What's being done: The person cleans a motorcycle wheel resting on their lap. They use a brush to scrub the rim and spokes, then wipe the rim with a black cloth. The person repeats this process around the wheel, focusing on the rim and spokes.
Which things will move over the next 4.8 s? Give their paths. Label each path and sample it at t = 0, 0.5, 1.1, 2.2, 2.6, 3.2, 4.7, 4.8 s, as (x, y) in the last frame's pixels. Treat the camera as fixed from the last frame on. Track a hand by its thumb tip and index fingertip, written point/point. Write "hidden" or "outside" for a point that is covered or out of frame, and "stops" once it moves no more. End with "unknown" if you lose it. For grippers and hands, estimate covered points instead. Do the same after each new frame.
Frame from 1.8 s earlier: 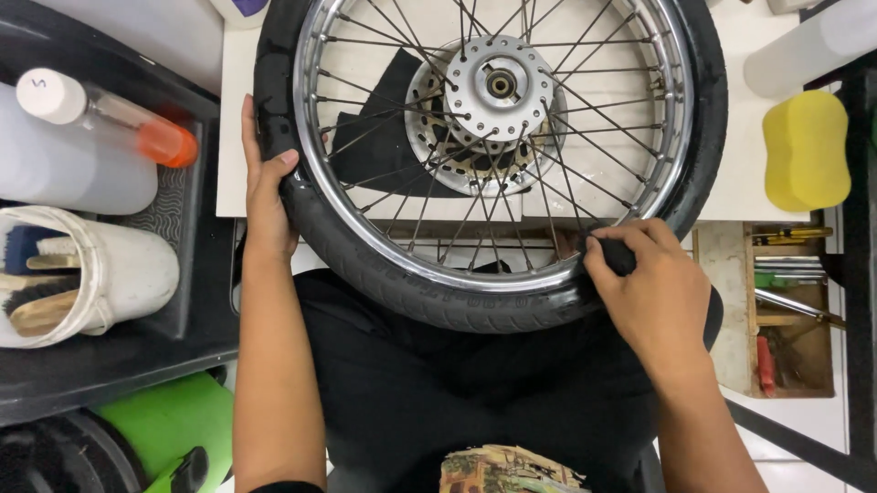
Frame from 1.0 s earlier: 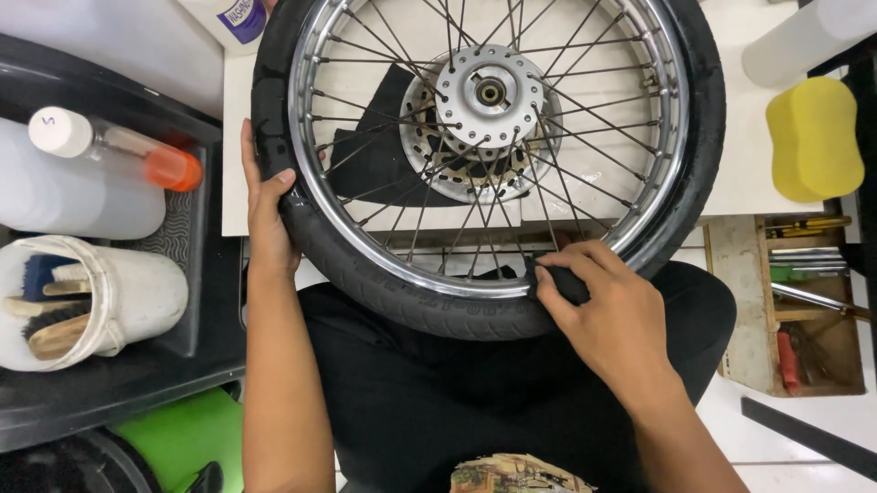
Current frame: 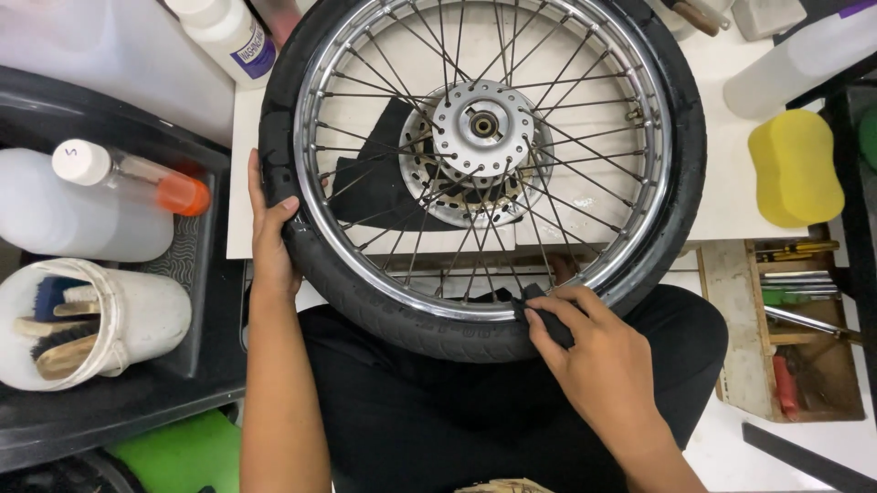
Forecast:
black cloth: (551, 320) (550, 325) (668, 289) (727, 186) (723, 177) stops
wooden-handled paintbrush: (693, 15) (693, 15) (693, 15) (693, 15) (693, 12) outside (742, 27) (743, 28)
left hand: (295, 200)/(253, 151) (295, 199)/(253, 150) (294, 201)/(253, 149) (302, 201)/(272, 147) (299, 198)/(267, 146) (296, 200)/(260, 152) stops
right hand: (531, 315)/(536, 301) (531, 326)/(536, 312) (655, 274)/(653, 258) (738, 119)/(763, 99) (698, 34)/(714, 6) outside (779, 24)/(768, 25) (779, 21)/(768, 24)

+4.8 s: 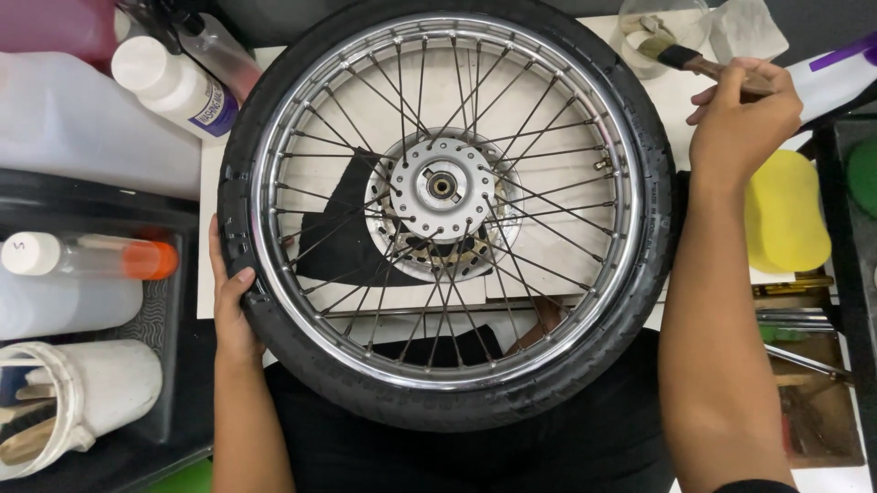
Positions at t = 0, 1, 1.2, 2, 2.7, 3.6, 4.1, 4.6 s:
wooden-handled paintbrush: (707, 68) (449, 161) (433, 181) (493, 256) (478, 278) (476, 294) (507, 247) (565, 216)
right hand: (741, 66)/(730, 68) (445, 183)/(443, 173) (413, 208)/(415, 193) (493, 302)/(489, 286) (497, 324)/(473, 308) (466, 332)/(466, 317) (544, 264)/(528, 254) (599, 222)/(588, 215)

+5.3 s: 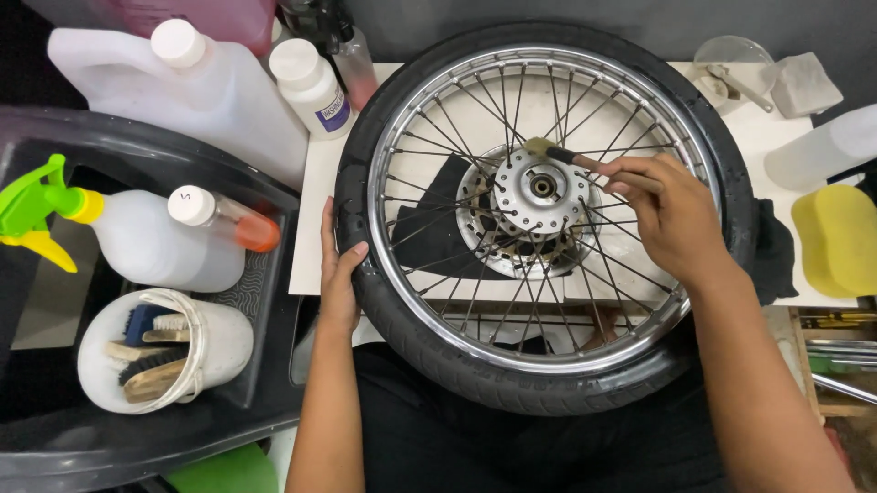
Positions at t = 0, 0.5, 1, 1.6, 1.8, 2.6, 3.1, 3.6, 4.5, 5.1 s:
wooden-handled paintbrush: (592, 164) (642, 244) (598, 164) (621, 247) (632, 212) (572, 249) (577, 196) (605, 231) (598, 230) (581, 204)
right hand: (618, 179)/(603, 174) (667, 268)/(657, 255) (625, 180)/(609, 169) (648, 272)/(636, 257) (664, 237)/(652, 221) (590, 275)/(582, 265) (602, 222)/(585, 209) (630, 257)/(617, 240) (626, 246)/(611, 233) (600, 222)/(593, 210)

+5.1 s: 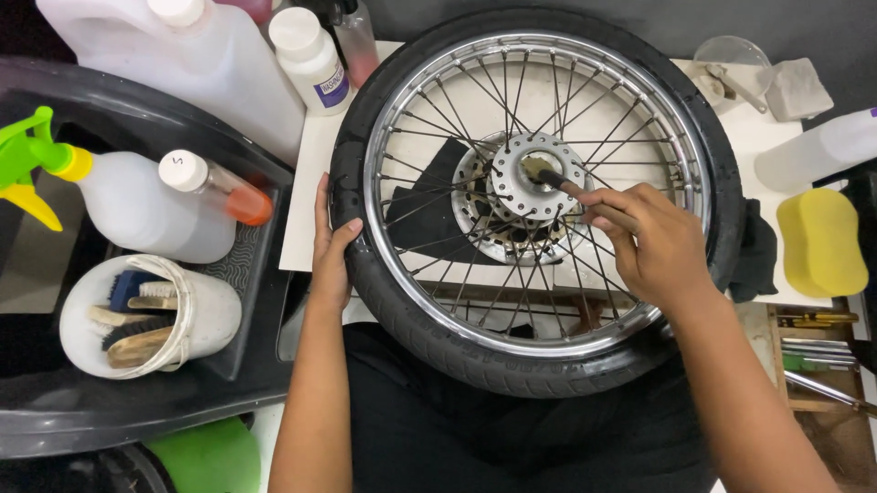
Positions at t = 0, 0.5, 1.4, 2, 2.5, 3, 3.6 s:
wooden-handled paintbrush: (578, 193) (602, 218) (597, 180) (597, 179) (596, 173) (601, 195) (561, 192)
right hand: (596, 212)/(590, 200) (630, 240)/(612, 222) (618, 180)/(603, 179) (589, 176)/(592, 176) (593, 172)/(589, 176) (605, 176)/(590, 198) (551, 195)/(551, 189)

